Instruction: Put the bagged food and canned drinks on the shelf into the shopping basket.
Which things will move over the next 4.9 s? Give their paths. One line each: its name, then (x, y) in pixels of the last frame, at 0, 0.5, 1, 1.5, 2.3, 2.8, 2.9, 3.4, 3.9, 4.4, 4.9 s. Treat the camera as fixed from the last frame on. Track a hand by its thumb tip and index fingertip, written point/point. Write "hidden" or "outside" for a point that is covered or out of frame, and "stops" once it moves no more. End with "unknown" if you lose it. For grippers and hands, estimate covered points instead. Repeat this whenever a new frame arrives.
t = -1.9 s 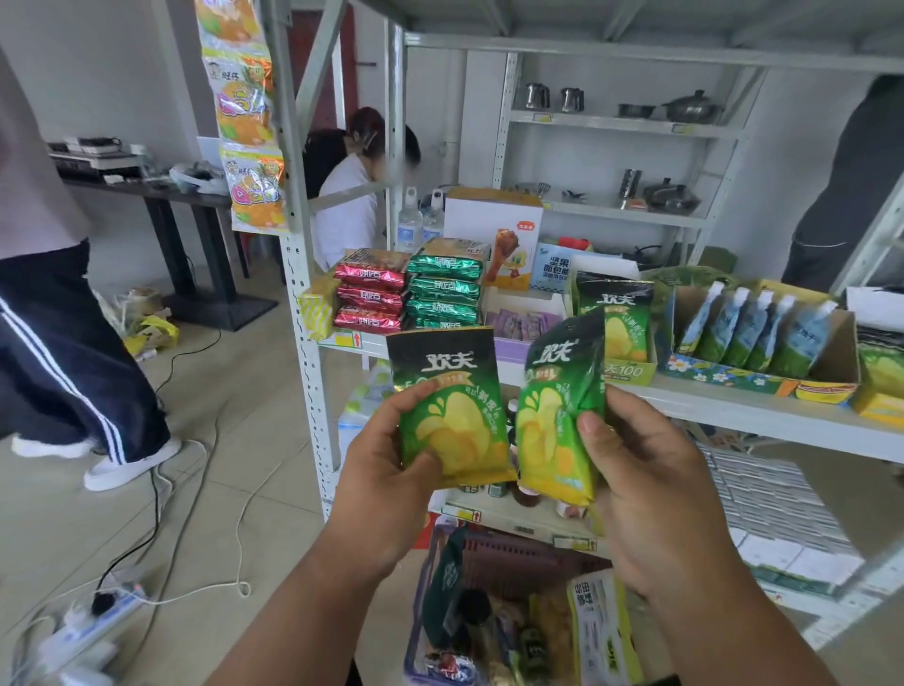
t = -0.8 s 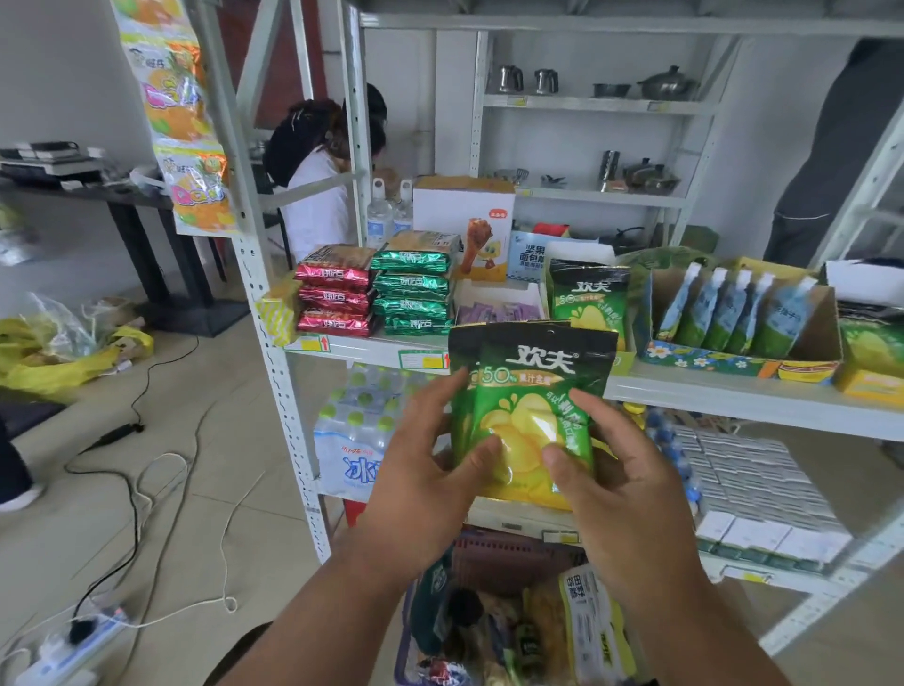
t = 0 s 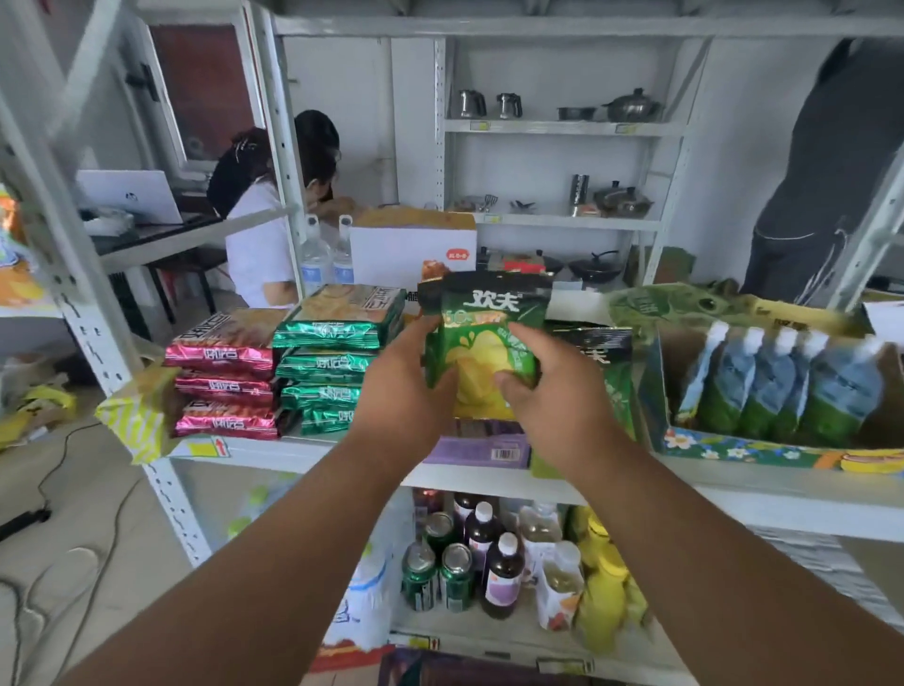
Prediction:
pair of green mango snack bags: (484, 344) (480, 379) (466, 375) stops
pair of green mango snack bags: outside outside outside outside outside outside outside outside outside (739, 528) outside
left hand: (453, 367)/(441, 313) (463, 408)/(450, 348) (864, 421)/(852, 359) outside outside outside outside outside (861, 350)/(903, 283) (581, 598)/(525, 462) outside/(476, 599)
right hand: (498, 371)/(510, 318) (503, 417)/(517, 381) outside outside (890, 395)/(866, 391) outside outside outside outside (876, 635)/outside outside

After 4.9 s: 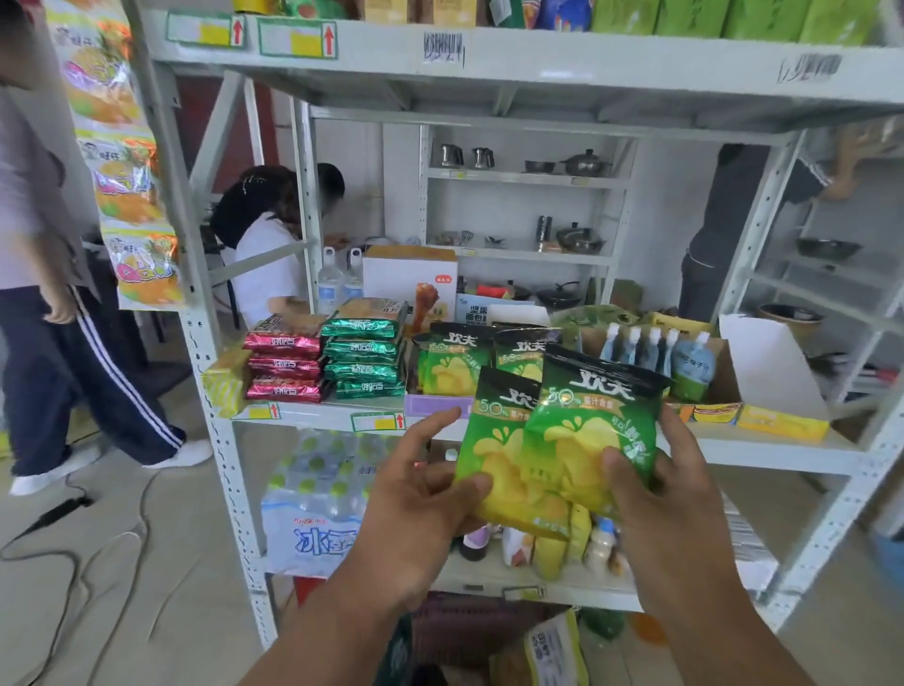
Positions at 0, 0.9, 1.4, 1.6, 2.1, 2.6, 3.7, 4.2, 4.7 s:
pair of green mango snack bags: (562, 441) (539, 460) (745, 408) (803, 366) (796, 361) (787, 377) (726, 354) stops
green mango snack bags: (525, 354) (525, 354) (525, 354) (525, 354) (525, 354) (525, 354) (525, 354) (529, 359) (633, 312)
left hand: (481, 481)/(463, 417) (505, 521)/(484, 418) (700, 425)/(685, 366) (763, 389)/(754, 358) (767, 373)/(764, 357) (764, 376)/(763, 345) (516, 323)/(519, 306) (514, 312)/(520, 316) (622, 247)/(633, 251)
right hand: (609, 446)/(654, 393) (560, 458)/(579, 387) (740, 438)/(774, 379) (802, 395)/(832, 345) (806, 376)/(817, 340) (786, 396)/(798, 366) (528, 326)/(526, 305) (538, 318)/(530, 318) (662, 280)/(665, 256)

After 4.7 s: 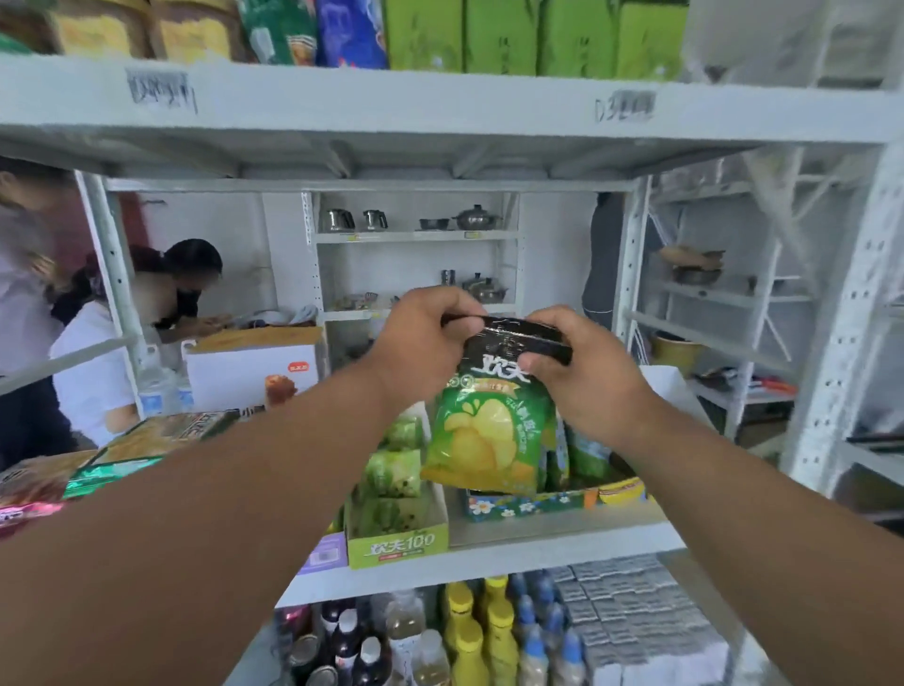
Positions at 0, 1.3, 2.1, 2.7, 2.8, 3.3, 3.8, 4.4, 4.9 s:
pair of green mango snack bags: (297, 500) (297, 500) (297, 500) (283, 501) (284, 500) (289, 504) (274, 466) (577, 378) (700, 345)
green mango snack bags: (492, 407) (692, 435) stops
left hand: (469, 322)/(481, 327) (644, 364)/(650, 339) (357, 409)/(358, 376) (282, 458)/(295, 451) (281, 460)/(296, 444) (285, 477)/(279, 458) (277, 434)/(249, 376) (549, 338)/(505, 272) (669, 353)/(677, 302)
right hand: (523, 358)/(520, 329) (673, 386)/(679, 358) (413, 407)/(414, 375) (300, 475)/(308, 444) (298, 476)/(308, 440) (296, 491)/(309, 430) (307, 440)/(355, 373) (584, 381)/(629, 339) (704, 346)/(733, 344)

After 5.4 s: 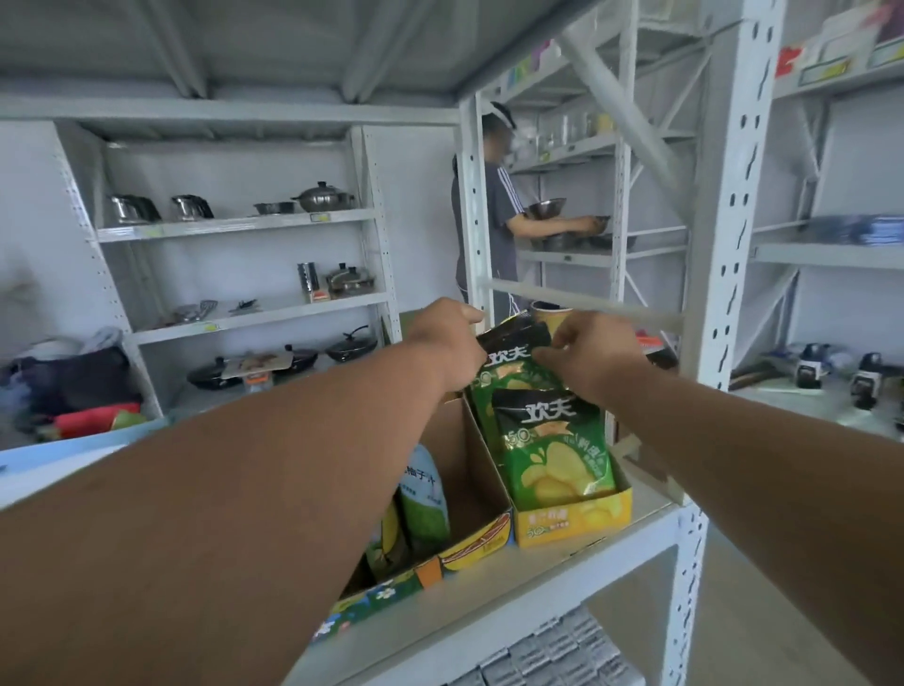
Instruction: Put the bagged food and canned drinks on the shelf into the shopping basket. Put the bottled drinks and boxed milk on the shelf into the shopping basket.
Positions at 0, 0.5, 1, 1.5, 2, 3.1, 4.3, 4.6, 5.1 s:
left hand: (480, 352)/(479, 312) (232, 488)/(247, 407) unknown
right hand: (533, 353)/(553, 358) (311, 469)/(314, 446) unknown

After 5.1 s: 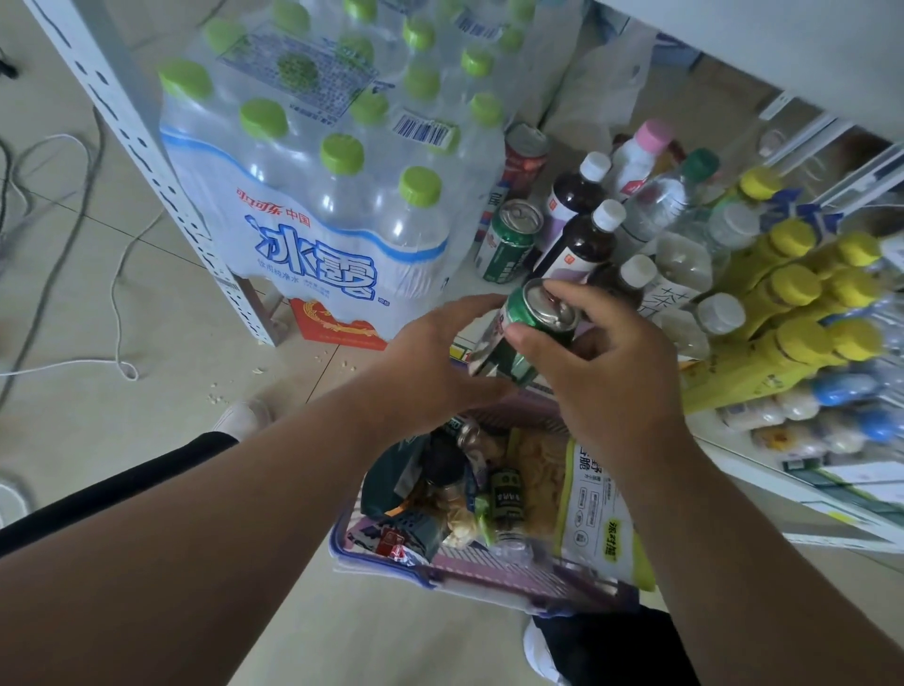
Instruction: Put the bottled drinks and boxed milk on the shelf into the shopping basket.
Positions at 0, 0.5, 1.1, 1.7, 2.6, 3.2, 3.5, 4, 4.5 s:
green beer can: (525, 332) (531, 363) (496, 451) (487, 456) (487, 456) (487, 456) (487, 456) (487, 456) hidden
green beer can: (508, 240) (508, 240) (508, 240) (508, 240) (501, 260) (542, 356) (538, 382) (529, 384) (493, 482)
left hand: (513, 386)/(509, 297) (513, 414)/(521, 336) (467, 411)/(476, 366) (497, 366)/(482, 311) (492, 314)/(461, 280) (547, 419)/(546, 327) (549, 404)/(544, 352) (501, 389)/(499, 354) (467, 422)/(468, 414)
right hand: (518, 326)/(544, 281) (573, 339)/(571, 331) (495, 469)/(510, 426) (521, 353)/(522, 333) (509, 262)/(508, 218) (628, 334)/(612, 314) (600, 359)/(576, 349) (541, 404)/(547, 348) (492, 487)/(497, 466)

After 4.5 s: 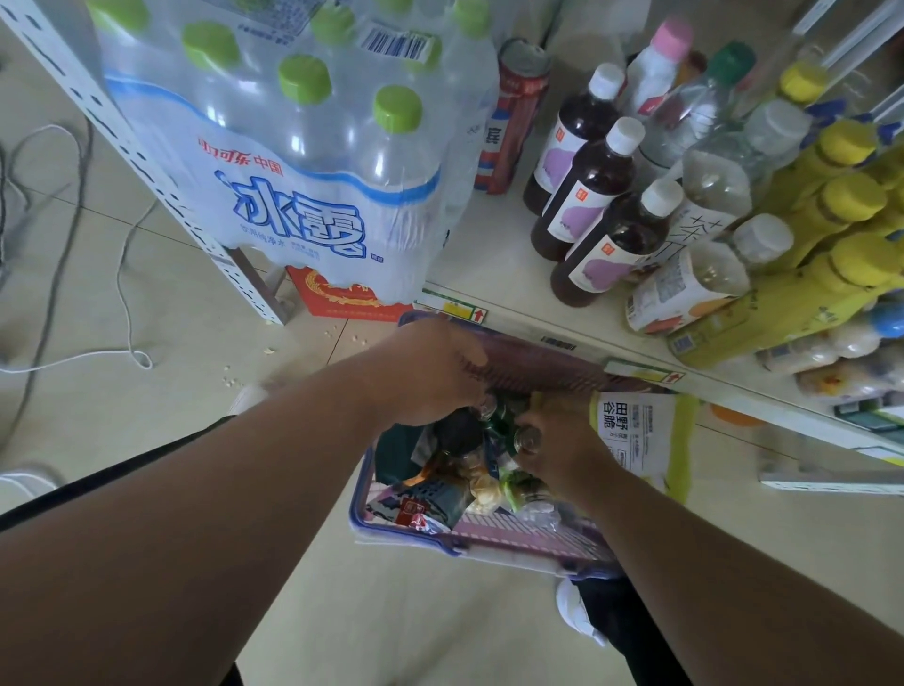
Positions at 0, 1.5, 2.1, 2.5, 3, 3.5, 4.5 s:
red drink can: (510, 116) (525, 158) (552, 289) (557, 297) (570, 304) (582, 322) (510, 405)
left hand: (479, 382)/(480, 374) (504, 257)/(502, 251) (593, 357)/(567, 266) (574, 373)/(573, 262) (582, 381)/(564, 276) (573, 378)/(557, 290) (500, 378)/(511, 357)
right hand: (513, 452)/(518, 429) (523, 162)/(534, 86) (563, 323)/(594, 250) (558, 333)/(577, 241) (542, 351)/(579, 263) (617, 295)/(618, 271) (505, 431)/(507, 377)

